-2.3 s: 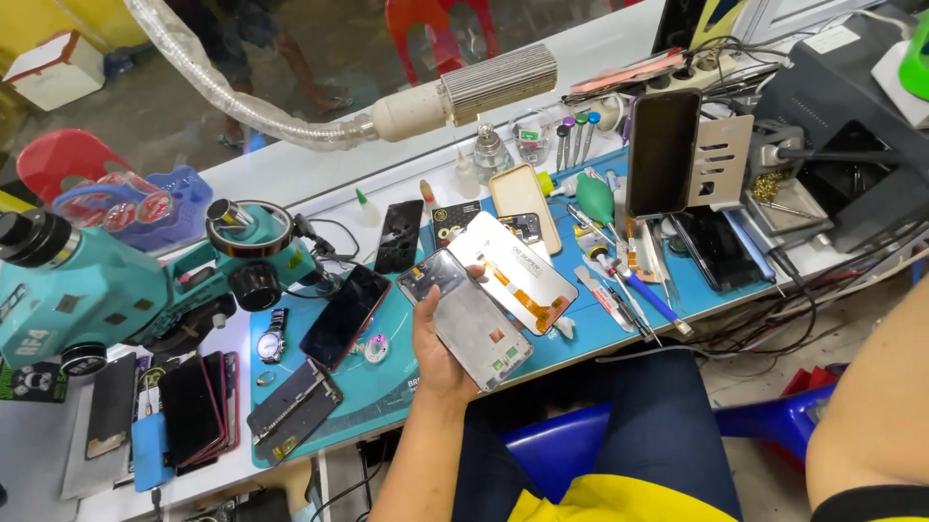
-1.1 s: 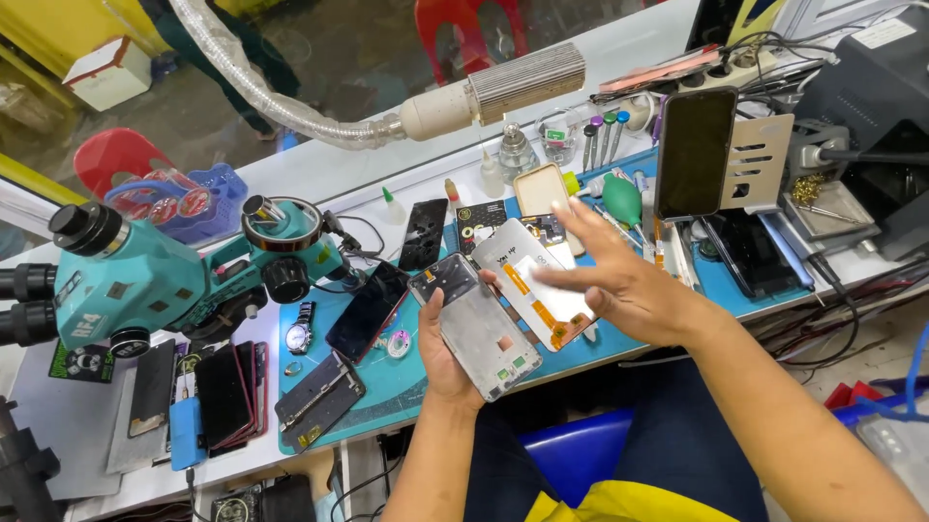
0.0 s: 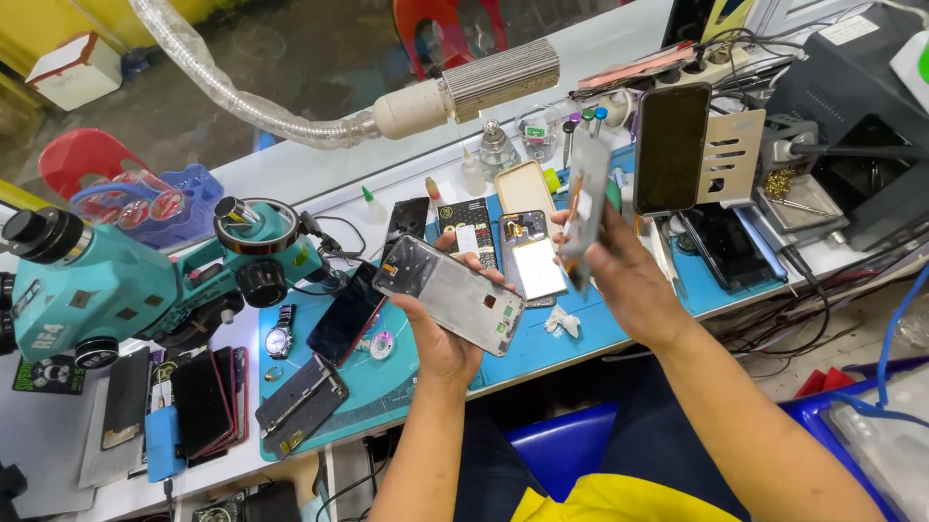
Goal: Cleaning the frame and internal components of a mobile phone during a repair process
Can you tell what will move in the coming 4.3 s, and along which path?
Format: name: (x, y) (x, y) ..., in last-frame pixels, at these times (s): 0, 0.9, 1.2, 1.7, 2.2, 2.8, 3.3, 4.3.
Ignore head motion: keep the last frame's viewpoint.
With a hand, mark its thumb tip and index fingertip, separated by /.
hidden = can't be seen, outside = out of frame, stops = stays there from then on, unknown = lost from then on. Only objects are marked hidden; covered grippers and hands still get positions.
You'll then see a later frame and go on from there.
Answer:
phone frame with circuit board: (449, 294) (447, 288) (442, 287) (476, 307) (458, 306) (477, 324) (465, 313) (471, 301)
replacement phone screen with orange flex cable: (585, 203) (523, 262) (530, 271) (493, 275) (438, 274) (459, 294) (445, 283) (514, 269)
left hand: (387, 301)/(449, 236) (423, 306)/(440, 231) (412, 286)/(436, 232) (494, 289)/(471, 240) (422, 288)/(415, 251) (473, 315)/(431, 270) (446, 306)/(415, 259) (517, 320)/(470, 260)
right hand: (593, 247)/(585, 195) (534, 306)/(531, 232) (546, 314)/(544, 238) (514, 309)/(512, 219) (551, 286)/(549, 286) (537, 299)/(540, 300) (563, 272)/(562, 292) (532, 329)/(520, 251)

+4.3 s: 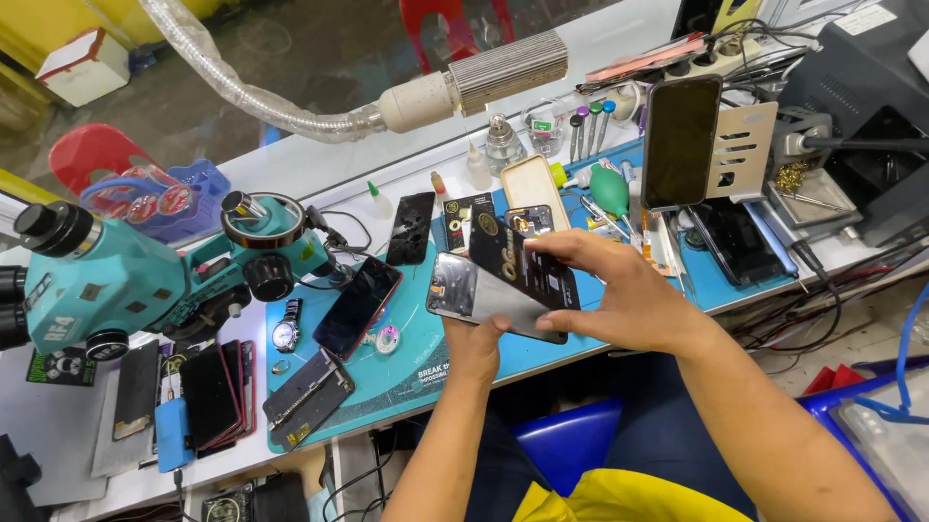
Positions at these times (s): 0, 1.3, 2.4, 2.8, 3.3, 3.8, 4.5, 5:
phone frame with circuit board: (479, 296) (474, 297) (484, 284) (519, 302) (524, 308) (485, 276) (534, 312) (536, 313)
replacement phone screen with orange flex cable: (523, 264) (471, 293) hidden hidden hidden hidden hidden hidden
left hand: (525, 316)/(478, 255) (447, 268)/(456, 250) (446, 283)/(519, 268) (471, 297)/(534, 285) (477, 304)/(532, 284) (436, 276)/(522, 257) (489, 309)/(543, 277) (493, 312)/(548, 276)
right hand: (541, 324)/(529, 246) (585, 263)/(565, 278) (580, 270)/(570, 315) (511, 293)/(503, 284) (520, 290)/(513, 290) (530, 369)/(532, 383) (523, 280)/(529, 285) (527, 278)/(529, 286)

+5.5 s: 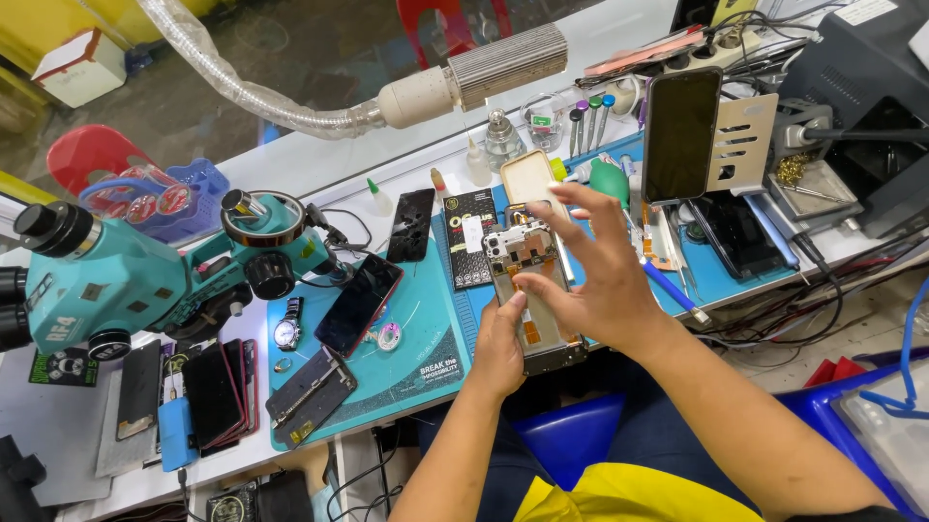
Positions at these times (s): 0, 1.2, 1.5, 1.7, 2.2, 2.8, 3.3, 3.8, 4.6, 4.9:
phone frame with circuit board: (533, 299) (538, 298) (539, 298) (543, 297) (548, 297) (531, 327) (437, 317) (443, 300) (475, 275) (485, 280)
silver phone battery: (544, 254) (544, 254) (544, 254) (544, 254) (544, 254) (544, 254) (544, 254) (547, 252) (505, 282) (495, 290)
left hand: (523, 295)/(550, 294) (524, 271)/(530, 335) (523, 277)/(521, 334) (527, 281)/(520, 336) (535, 285)/(529, 340) (521, 313)/(536, 363) (408, 315)/(440, 275) (442, 283)/(449, 270) (417, 279)/(479, 250) (420, 283)/(481, 250)
right hand: (518, 270)/(529, 205) (533, 287)/(532, 232) (529, 289)/(535, 232) (527, 289)/(539, 230) (534, 282)/(546, 233) (510, 310)/(516, 268) (566, 233)/(580, 239) (543, 256)/(556, 251) (515, 272)/(515, 256) (500, 277)/(501, 261)

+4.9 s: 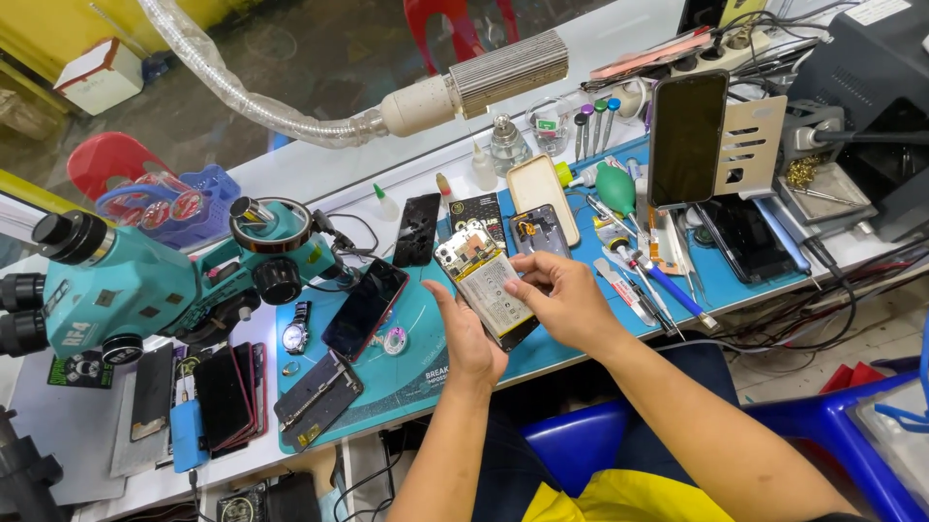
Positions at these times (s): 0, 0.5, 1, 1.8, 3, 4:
phone frame with circuit board: (488, 286) (476, 287) (503, 298) (511, 303) (470, 282) (514, 304)
silver phone battery: (496, 296) (487, 297) (511, 310) (518, 316) (491, 286) (524, 305)
left hand: (423, 288)/(484, 255) (477, 263)/(488, 260) (520, 283)/(517, 273) (536, 293)/(531, 279) (472, 272)/(487, 260) (535, 317)/(529, 258)
right hand: (503, 282)/(504, 266) (496, 286)/(501, 251) (524, 278)/(513, 239) (513, 284)/(510, 264) (523, 354)/(495, 307) (556, 288)/(547, 246)

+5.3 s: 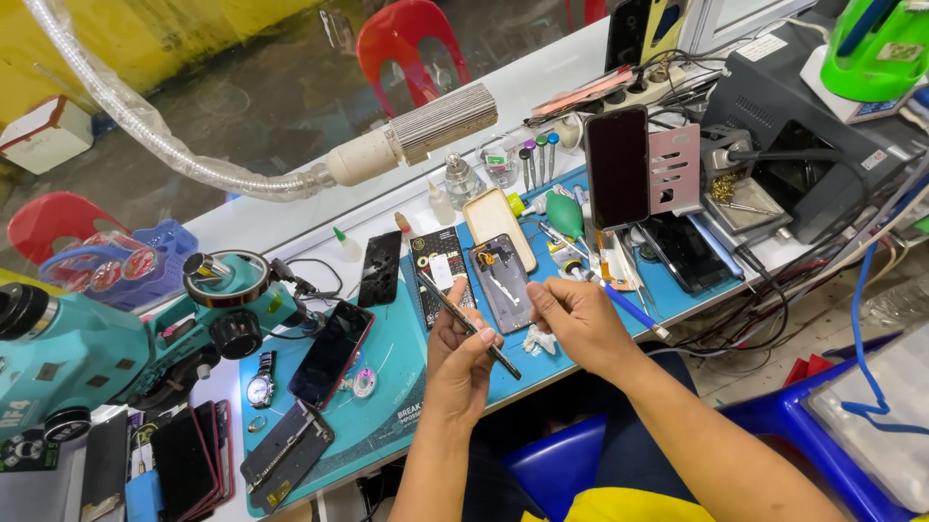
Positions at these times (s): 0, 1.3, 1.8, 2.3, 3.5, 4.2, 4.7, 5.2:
phone frame with circuit board: (469, 325) (465, 318) (459, 311) (442, 315) (451, 312) (458, 308) (452, 302) (453, 302)
replacement phone screen with orange flex cable: hidden (459, 315) (456, 311) hidden (445, 310) (453, 306) stops
left hand: (494, 332)/(463, 283) (490, 320)/(442, 271) (488, 315)/(451, 269) (463, 322)/(447, 270) (488, 308)/(453, 294) (490, 307)/(461, 296) (488, 302)/(456, 288) (492, 310)/(455, 292)
right hand: (531, 283)/(530, 320) (479, 312)/(473, 317) (498, 275)/(492, 251) (490, 298)/(497, 308) (472, 301)/(462, 304) (474, 298)/(465, 300) stops

